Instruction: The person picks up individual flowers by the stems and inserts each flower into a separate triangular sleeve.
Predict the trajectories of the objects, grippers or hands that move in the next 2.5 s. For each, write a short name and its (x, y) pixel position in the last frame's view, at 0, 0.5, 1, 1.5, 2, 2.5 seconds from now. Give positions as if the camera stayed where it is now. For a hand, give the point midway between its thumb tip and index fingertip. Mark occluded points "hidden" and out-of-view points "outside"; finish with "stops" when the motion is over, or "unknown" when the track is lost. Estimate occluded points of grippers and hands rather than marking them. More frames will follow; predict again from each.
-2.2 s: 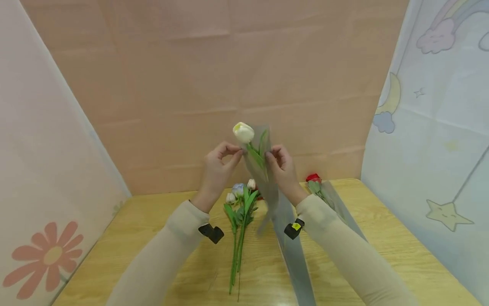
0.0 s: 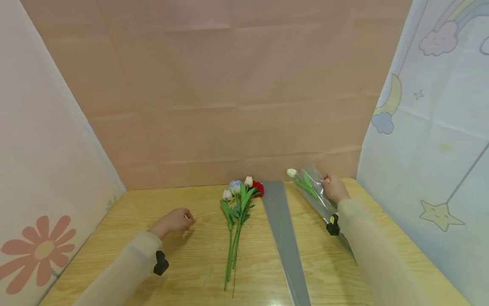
white tulip in a gray triangular sleeve: (313, 192) (315, 201) stops
right hand: (328, 181) (336, 189) (290, 222) (295, 226) (292, 221) (292, 222)

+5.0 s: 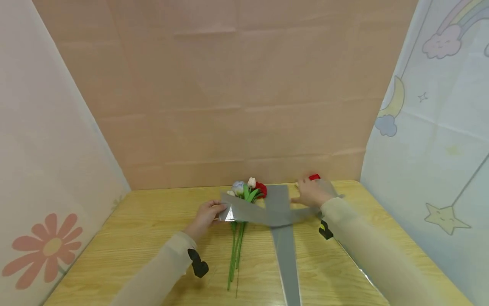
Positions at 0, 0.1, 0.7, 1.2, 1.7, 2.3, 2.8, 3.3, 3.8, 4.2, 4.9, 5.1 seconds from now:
pale pink tulip: (243, 225) (243, 225) (243, 225) (243, 225) (243, 225) (243, 225) (243, 225) (243, 225) (243, 225) (243, 225) (243, 216) (235, 207)
gray triangular plastic sleeve: (267, 216) (268, 217) (270, 211) (270, 208) (270, 208) (272, 210) (271, 210) (270, 209) (271, 204) (276, 202) stops
left hand: (228, 207) (232, 207) (238, 200) (237, 195) (235, 198) (243, 207) (246, 204) (242, 204) (232, 193) (243, 218) (247, 218) (241, 204)
right hand: (297, 194) (280, 205) (261, 209) (260, 205) (263, 205) (262, 208) (263, 208) (265, 208) (269, 205) (274, 202) (277, 203) (278, 203)

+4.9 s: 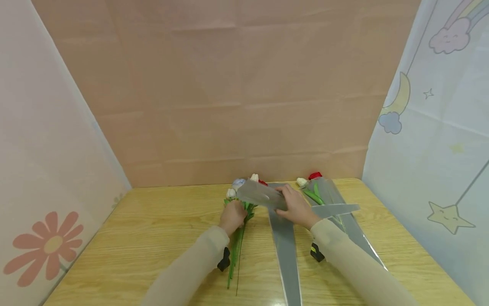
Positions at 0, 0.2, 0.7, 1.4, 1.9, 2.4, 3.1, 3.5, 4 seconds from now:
pale pink tulip: (245, 216) (236, 207) (183, 150) (240, 177) (253, 186) (254, 185) (252, 186) (257, 182) (256, 151)
gray triangular plastic sleeve: (280, 201) (280, 201) (282, 197) (280, 199) (279, 199) (280, 195) (280, 196) (283, 195) (265, 177)
left hand: (248, 216) (242, 203) (199, 154) (247, 180) (255, 189) (237, 189) (253, 194) (253, 190) (247, 138)
right hand: (278, 202) (279, 201) (280, 198) (276, 198) (273, 199) (279, 197) (277, 197) (280, 179) (277, 153)

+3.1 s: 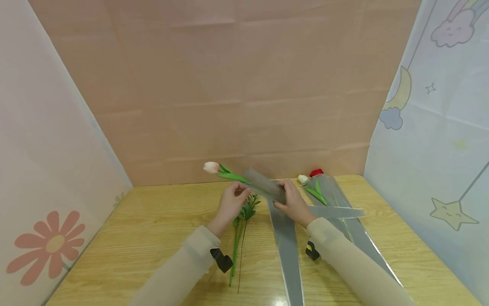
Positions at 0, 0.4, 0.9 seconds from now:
pale pink tulip: (251, 184) (256, 180) (253, 149)
gray triangular plastic sleeve: (280, 194) (283, 193) (265, 175)
left hand: (254, 192) (253, 188) (246, 136)
right hand: (278, 195) (281, 177) (277, 150)

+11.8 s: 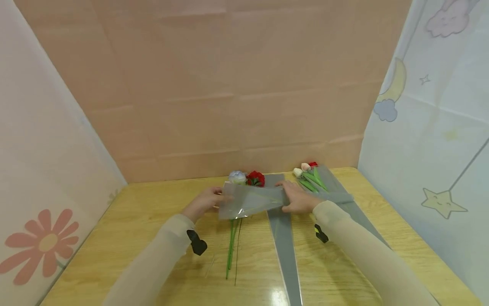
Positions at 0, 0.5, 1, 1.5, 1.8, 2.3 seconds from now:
left hand: (234, 198) (240, 199) (243, 194) stops
right hand: (283, 197) (284, 198) (285, 199) (278, 206) (274, 204) (279, 199)

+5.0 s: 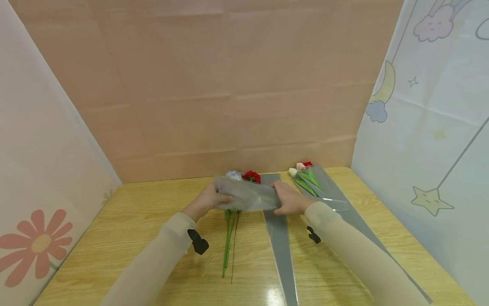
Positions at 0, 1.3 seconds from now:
right hand: (275, 202) (265, 199)

